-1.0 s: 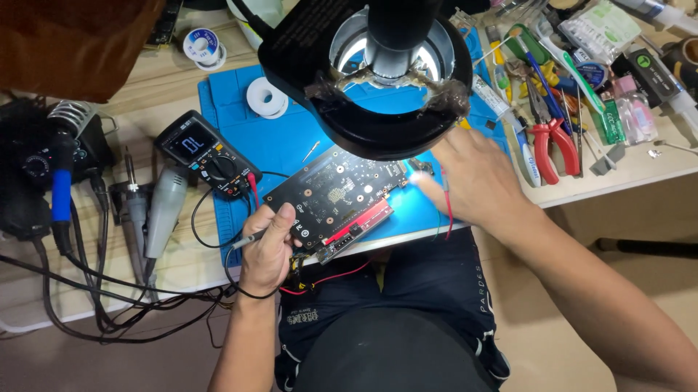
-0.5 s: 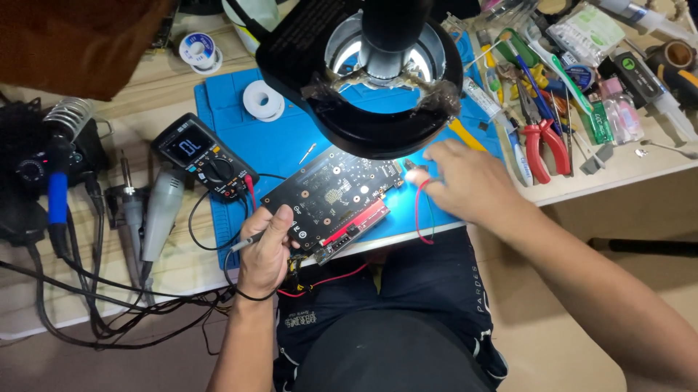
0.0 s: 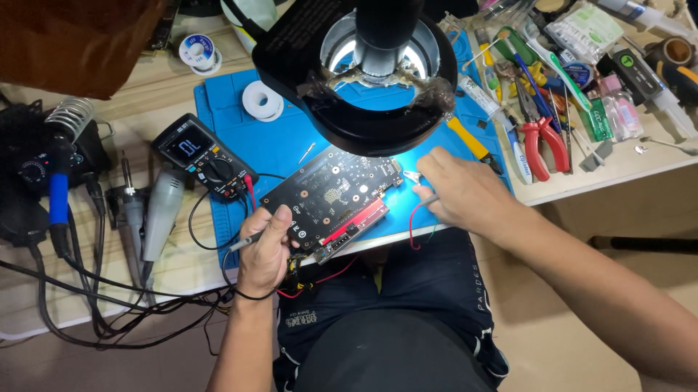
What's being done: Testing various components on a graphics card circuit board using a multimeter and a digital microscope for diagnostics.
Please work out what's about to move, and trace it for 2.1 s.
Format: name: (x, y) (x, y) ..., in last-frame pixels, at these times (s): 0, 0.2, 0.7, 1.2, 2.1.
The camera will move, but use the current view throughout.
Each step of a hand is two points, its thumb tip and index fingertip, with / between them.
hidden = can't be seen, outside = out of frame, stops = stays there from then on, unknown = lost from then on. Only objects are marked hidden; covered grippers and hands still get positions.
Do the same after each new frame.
black graphics card with red riser: (330, 200) (333, 202) (332, 206) (332, 213) (345, 196)
multimeter probe with red lead: (432, 199) (447, 193) (467, 172) (447, 155) (481, 174)
multimeter probe with black lead: (248, 241) (247, 243) (243, 248) (244, 250) (281, 215)
small metal display plug: (413, 176) (426, 177) (427, 173) (409, 175) (425, 164)
left hand: (282, 217)/(293, 225) (283, 218)/(294, 229) (280, 222)/(289, 237) (280, 224)/(289, 242) (298, 191)/(279, 180)
right hand: (420, 190)/(421, 175) (431, 183)/(426, 176) (435, 169)/(435, 180) (415, 163)/(413, 175) (455, 169)/(449, 138)

